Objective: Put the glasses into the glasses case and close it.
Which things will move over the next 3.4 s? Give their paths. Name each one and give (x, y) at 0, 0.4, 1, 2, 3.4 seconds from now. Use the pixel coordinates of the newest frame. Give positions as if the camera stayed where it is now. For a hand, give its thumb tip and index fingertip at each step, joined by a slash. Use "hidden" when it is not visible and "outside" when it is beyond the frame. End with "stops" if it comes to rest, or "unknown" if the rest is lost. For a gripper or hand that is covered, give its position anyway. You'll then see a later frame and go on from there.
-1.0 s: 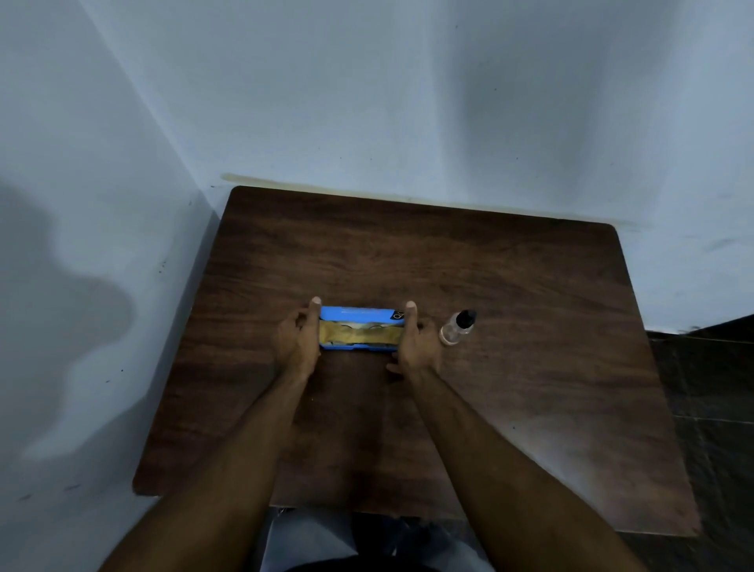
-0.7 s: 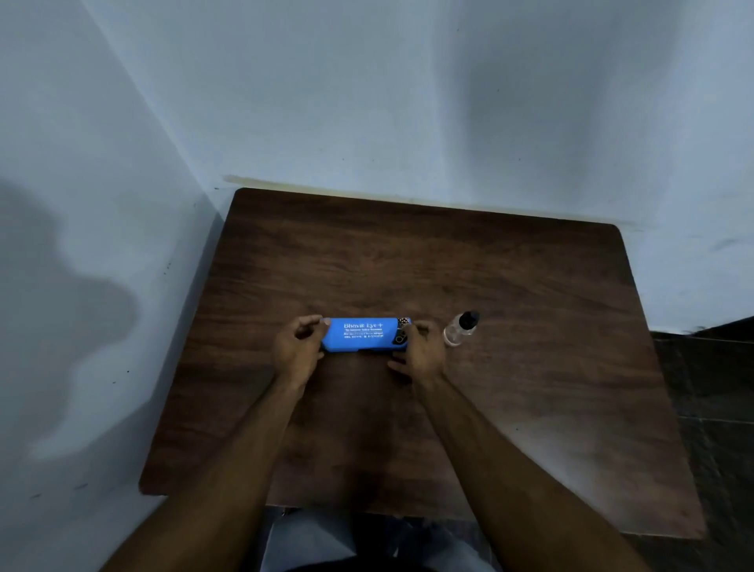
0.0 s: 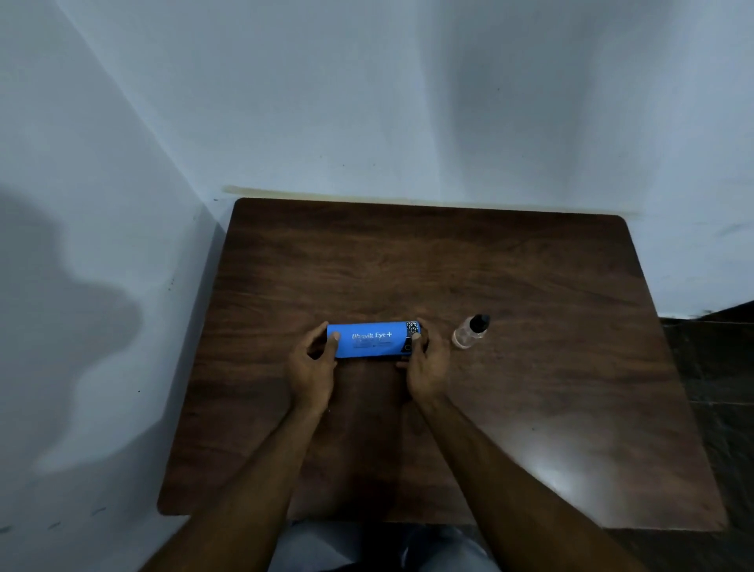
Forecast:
blue glasses case: (372, 340) (363, 252) (361, 240) (364, 233) (364, 233)
small clear spray bottle with black top: (470, 331) (470, 331) (470, 331) (470, 331) (432, 231)
left hand: (332, 333)/(325, 324) (320, 241)/(315, 236) (326, 232)/(319, 231) (452, 341)/(455, 310) (432, 262)/(418, 233)
right hand: (416, 334)/(419, 318) (409, 252)/(412, 247) (397, 239)/(402, 237) (502, 351)/(512, 320) (432, 245)/(442, 228)

